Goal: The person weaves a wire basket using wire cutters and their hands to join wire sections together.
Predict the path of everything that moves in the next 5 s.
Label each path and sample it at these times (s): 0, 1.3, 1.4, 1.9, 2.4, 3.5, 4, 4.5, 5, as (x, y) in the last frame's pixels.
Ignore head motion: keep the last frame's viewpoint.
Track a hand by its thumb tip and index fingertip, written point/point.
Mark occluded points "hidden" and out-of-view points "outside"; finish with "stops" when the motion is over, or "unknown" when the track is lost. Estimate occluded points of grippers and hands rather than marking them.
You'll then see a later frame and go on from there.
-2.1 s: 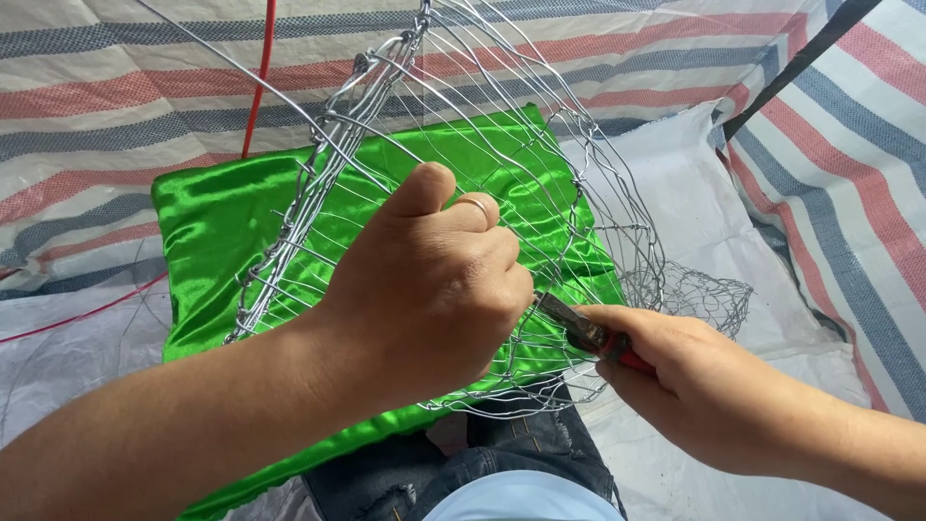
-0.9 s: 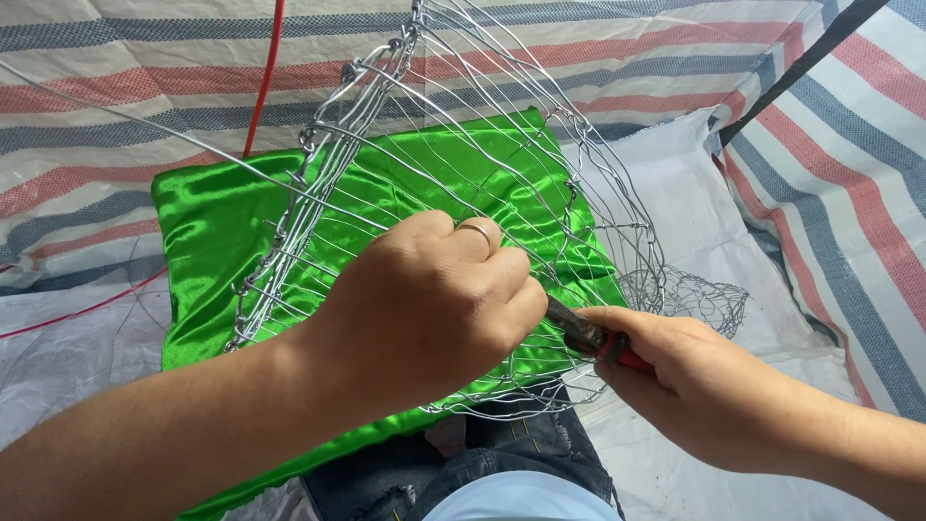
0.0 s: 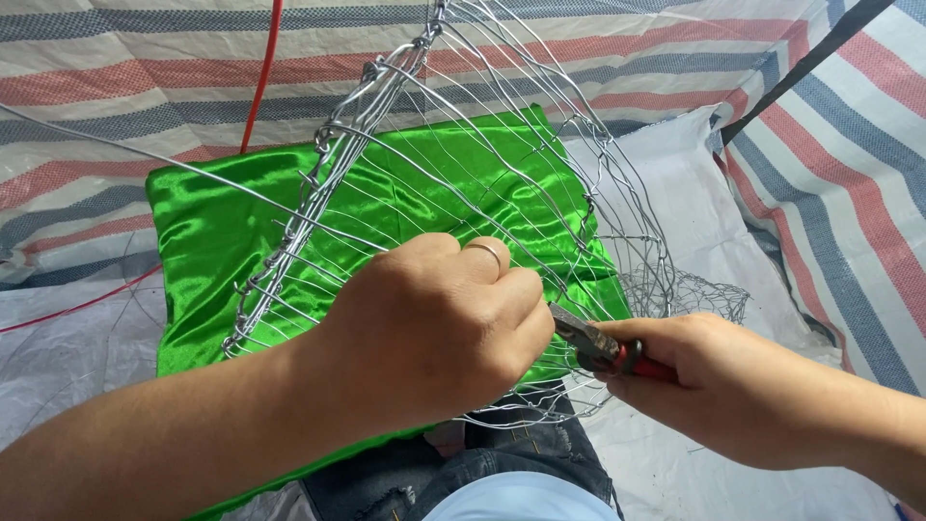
large woven wire basket: (463, 220) (472, 228) (478, 227) (475, 232) (473, 229) (477, 230) stops
red-handled wire cutters: (619, 355) (636, 368) (637, 369) (640, 361) (651, 349) (627, 345) (637, 351) stops
long silver wire strand: (253, 194) (259, 154) (265, 148) (313, 142) (251, 159) (238, 162) (243, 161) (251, 160) (252, 158)
left hand: (495, 281)/(485, 344) (498, 311)/(495, 354) (501, 313)/(498, 355) (486, 313)/(494, 348) (496, 312)/(502, 352) (469, 282)/(493, 313) (462, 289)/(484, 327) (502, 293)/(490, 342) (508, 293)/(492, 340)
right hand: (604, 379)/(577, 375) (628, 401)/(655, 403) (622, 396)/(656, 401) (627, 401)/(661, 396) (636, 388)/(669, 401) (611, 377)/(655, 386) (612, 388)/(663, 388) (616, 400)/(652, 400) (616, 393)/(653, 399)

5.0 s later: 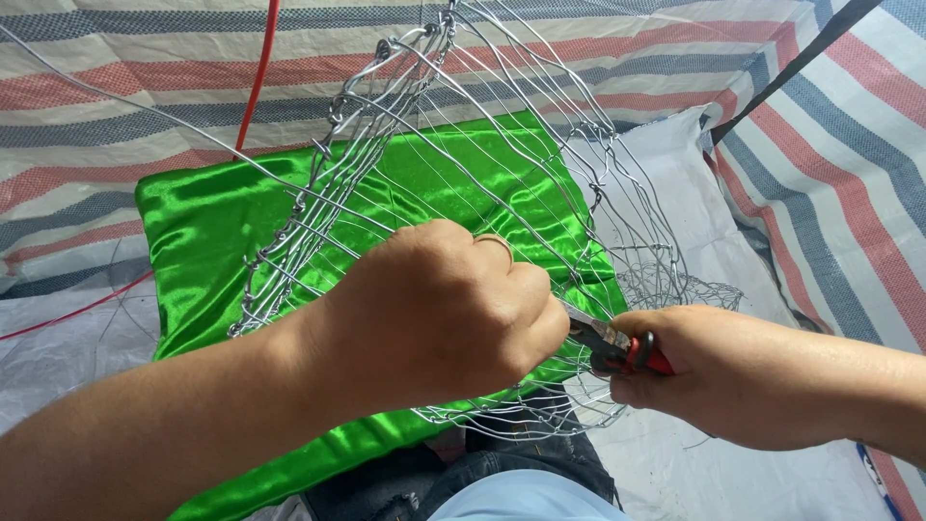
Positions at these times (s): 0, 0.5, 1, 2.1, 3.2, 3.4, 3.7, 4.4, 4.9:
red-handled wire cutters: (634, 349) (631, 350) (631, 359) (632, 367) (633, 370) (632, 371) (632, 369) (633, 362) (627, 360)
long silver wire strand: (243, 156) (255, 140) (299, 129) (297, 142) (293, 135) (291, 137) (290, 139) (281, 122) (280, 118)
left hand: (503, 289)/(488, 336) (504, 284)/(491, 338) (517, 297)/(498, 341) (545, 331)/(508, 382) (492, 326)/(495, 363) (486, 320)/(487, 357) (478, 323)/(482, 356) (484, 303)/(481, 332) (492, 287)/(493, 318)

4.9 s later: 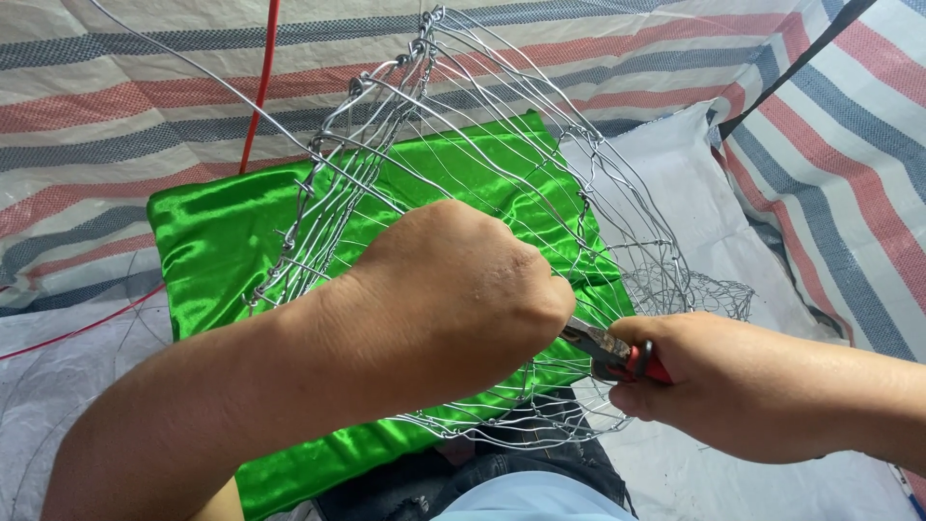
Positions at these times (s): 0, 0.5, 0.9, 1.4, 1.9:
large woven wire basket: (475, 232) (476, 225) (482, 222) (474, 206) (474, 191)
red-handled wire cutters: (631, 357) (631, 356) (633, 335) (788, 329) (684, 329)
long silver wire strand: (282, 130) (289, 128) (285, 117) (187, 122) (187, 116)
left hand: (493, 289)/(494, 319) (496, 304)/(500, 334) (503, 283)/(501, 310) (421, 205)/(449, 255) (418, 176)/(460, 202)
right hand: (614, 396)/(652, 394) (612, 403)/(630, 390) (616, 370)/(655, 370) (748, 340)/(724, 296) (643, 339)/(637, 312)

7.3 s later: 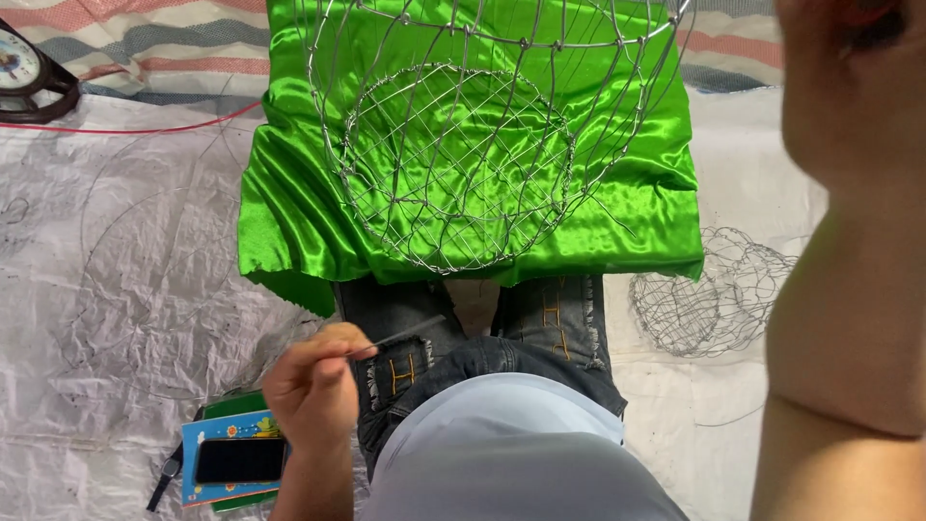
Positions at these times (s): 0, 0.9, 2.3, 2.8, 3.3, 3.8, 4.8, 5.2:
short thick wire piece: (398, 336) (498, 268) (507, 221) (511, 204) (521, 202) (517, 195) (510, 214) (509, 241)
left hand: (338, 363)/(346, 349) (481, 262)/(483, 255) (472, 227)/(475, 220) (479, 215)/(481, 210) (487, 212)/(490, 207) (491, 214)/(492, 209) (494, 226)/(496, 223) (477, 252)/(479, 249)

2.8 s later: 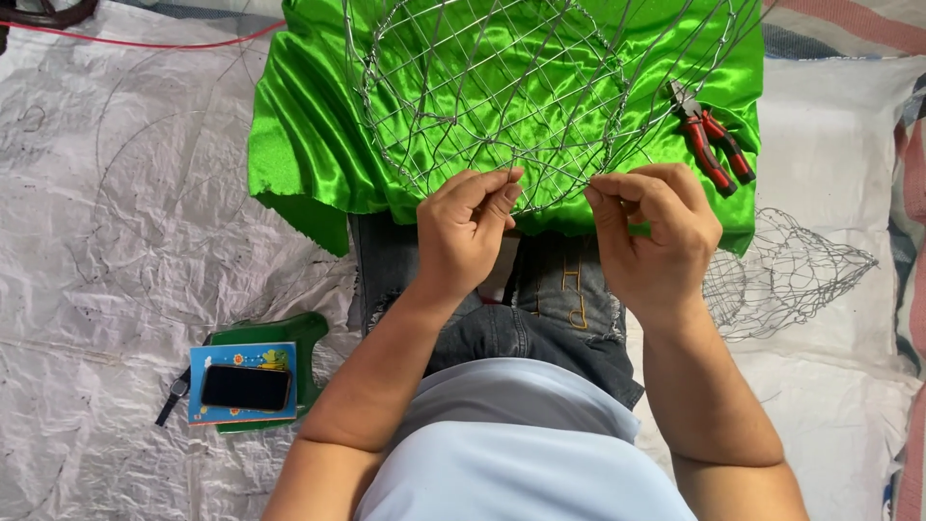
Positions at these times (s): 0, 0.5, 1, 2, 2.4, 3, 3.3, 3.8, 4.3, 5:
short thick wire piece: (553, 174) (565, 173) (561, 165) (549, 185) (543, 214) (511, 235) (507, 232) (499, 228) stops
left hand: (515, 183)/(518, 177) (524, 180)/(528, 175) (528, 184)/(530, 178) (531, 197)/(532, 193) (506, 223)/(508, 219) (492, 225)/(497, 228) stops
right hand: (593, 177)/(598, 179) (608, 178)/(609, 182) (607, 140)/(602, 148) (579, 163)/(583, 163) (576, 206)/(589, 199) (534, 239)/(539, 235) (528, 240)/(532, 236) (510, 241)/(513, 234) (505, 245)/(508, 237) (502, 249)/(503, 241)

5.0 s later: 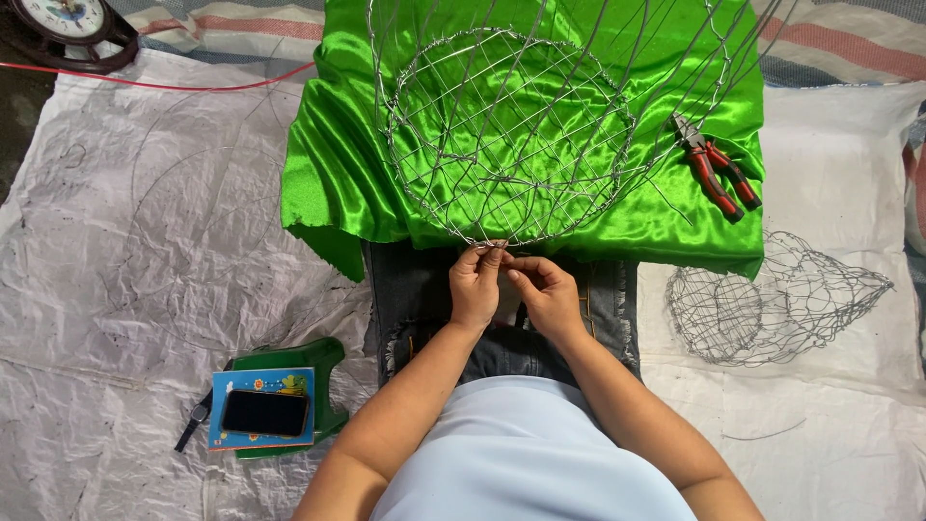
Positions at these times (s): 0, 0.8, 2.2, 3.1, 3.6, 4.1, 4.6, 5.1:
short thick wire piece: (501, 249) (496, 248) (495, 247) (494, 247) (494, 254) (477, 269) (489, 239) (523, 245)
short thin tie wire: (668, 201) (668, 201) (541, 257) (512, 248) (512, 251) (486, 244) (496, 228) (530, 234)
left hand: (498, 246)/(506, 244) (499, 250)/(507, 249) (501, 250)/(507, 249) (501, 249)/(508, 250) (510, 255)/(512, 254) (476, 269)/(476, 275) (493, 233)/(495, 237) (523, 244)/(527, 247)
right hand: (508, 270)/(509, 263) (686, 215)/(695, 212) (577, 274)/(567, 267) (523, 243)/(517, 245) (528, 248)/(517, 253) (535, 269)/(534, 247) (481, 308)/(478, 295) (515, 339)/(519, 336)

